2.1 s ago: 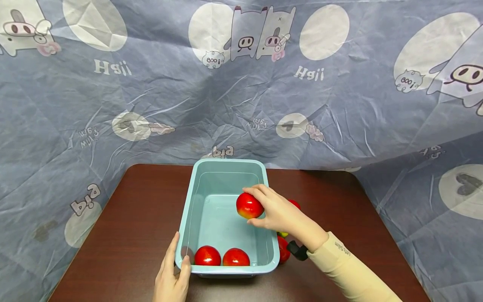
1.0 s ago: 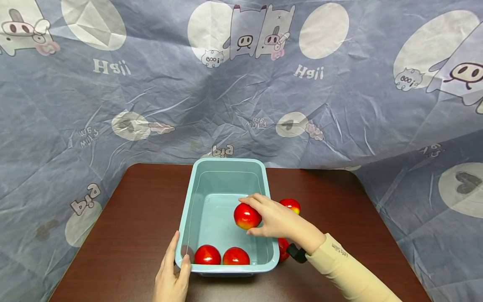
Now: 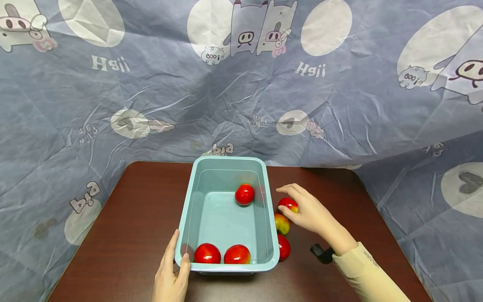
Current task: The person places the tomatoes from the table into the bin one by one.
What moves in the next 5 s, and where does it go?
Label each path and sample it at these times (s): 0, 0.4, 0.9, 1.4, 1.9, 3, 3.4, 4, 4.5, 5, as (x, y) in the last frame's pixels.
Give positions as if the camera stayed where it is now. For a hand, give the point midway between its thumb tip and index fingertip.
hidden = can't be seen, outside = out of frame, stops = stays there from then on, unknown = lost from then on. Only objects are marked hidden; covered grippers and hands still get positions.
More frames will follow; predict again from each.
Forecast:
red and yellow tomato: (283, 247) (283, 247) (283, 247) (283, 247) (283, 250) (276, 266) (279, 263) (283, 249) (284, 239) (287, 228)
right hand: (284, 200) (288, 219) (286, 234) (282, 242) (279, 250) (273, 263) (275, 260) (281, 248) (284, 238) (288, 227)

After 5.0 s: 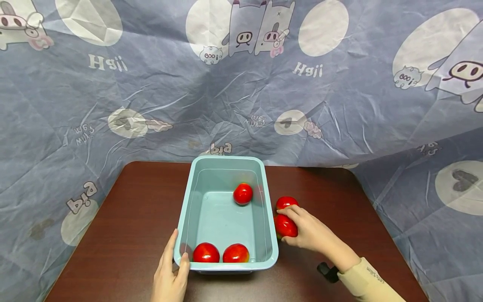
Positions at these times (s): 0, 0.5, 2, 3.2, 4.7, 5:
red and yellow tomato: (285, 226) (288, 215) (279, 201) (253, 211) (244, 204) (244, 204)
right hand: (286, 226) (289, 215) (279, 199) (252, 212) (280, 202) (285, 207)

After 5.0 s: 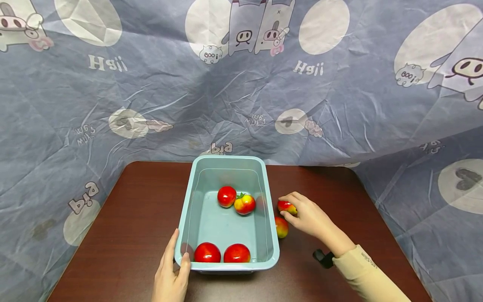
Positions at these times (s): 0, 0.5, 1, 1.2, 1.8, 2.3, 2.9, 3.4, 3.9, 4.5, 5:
red and yellow tomato: (281, 227) (281, 227) (279, 225) (278, 225) (278, 225) (277, 225) (284, 212) (290, 200) (283, 192) (263, 201) (252, 215)
right hand: (286, 207) (284, 215) (279, 223) (277, 224) (273, 229) (278, 225) (287, 212) (291, 199) (283, 190) (262, 201) (251, 217)

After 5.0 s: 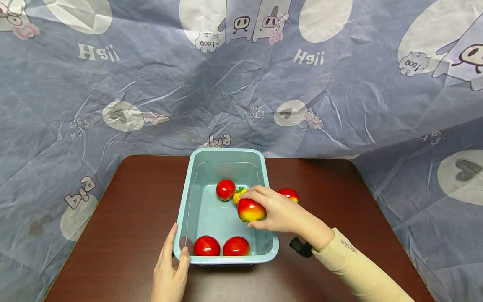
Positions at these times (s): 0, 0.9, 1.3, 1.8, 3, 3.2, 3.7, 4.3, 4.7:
right hand: (250, 212) (262, 203) (281, 196) (287, 196) (290, 194) (289, 194) (288, 195) (285, 200) (284, 203)

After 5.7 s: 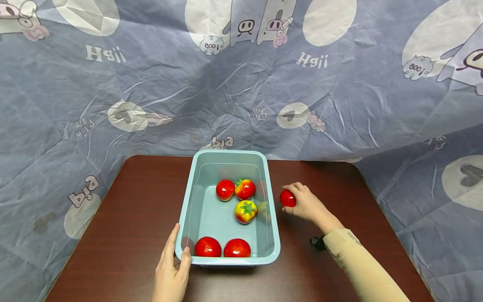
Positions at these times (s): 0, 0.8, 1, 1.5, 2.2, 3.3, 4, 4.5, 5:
red and yellow tomato: (288, 199) (289, 193) (289, 191) (289, 189) (285, 186) (264, 202) (258, 215) (256, 219) (242, 228)
right hand: (289, 198) (289, 193) (288, 191) (289, 187) (284, 185) (262, 204) (254, 218) (252, 222) (254, 223)

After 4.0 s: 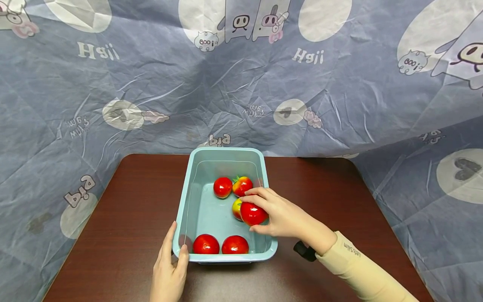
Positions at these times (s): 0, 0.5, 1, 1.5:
red and yellow tomato: (254, 212) (252, 216) (238, 225) (238, 225)

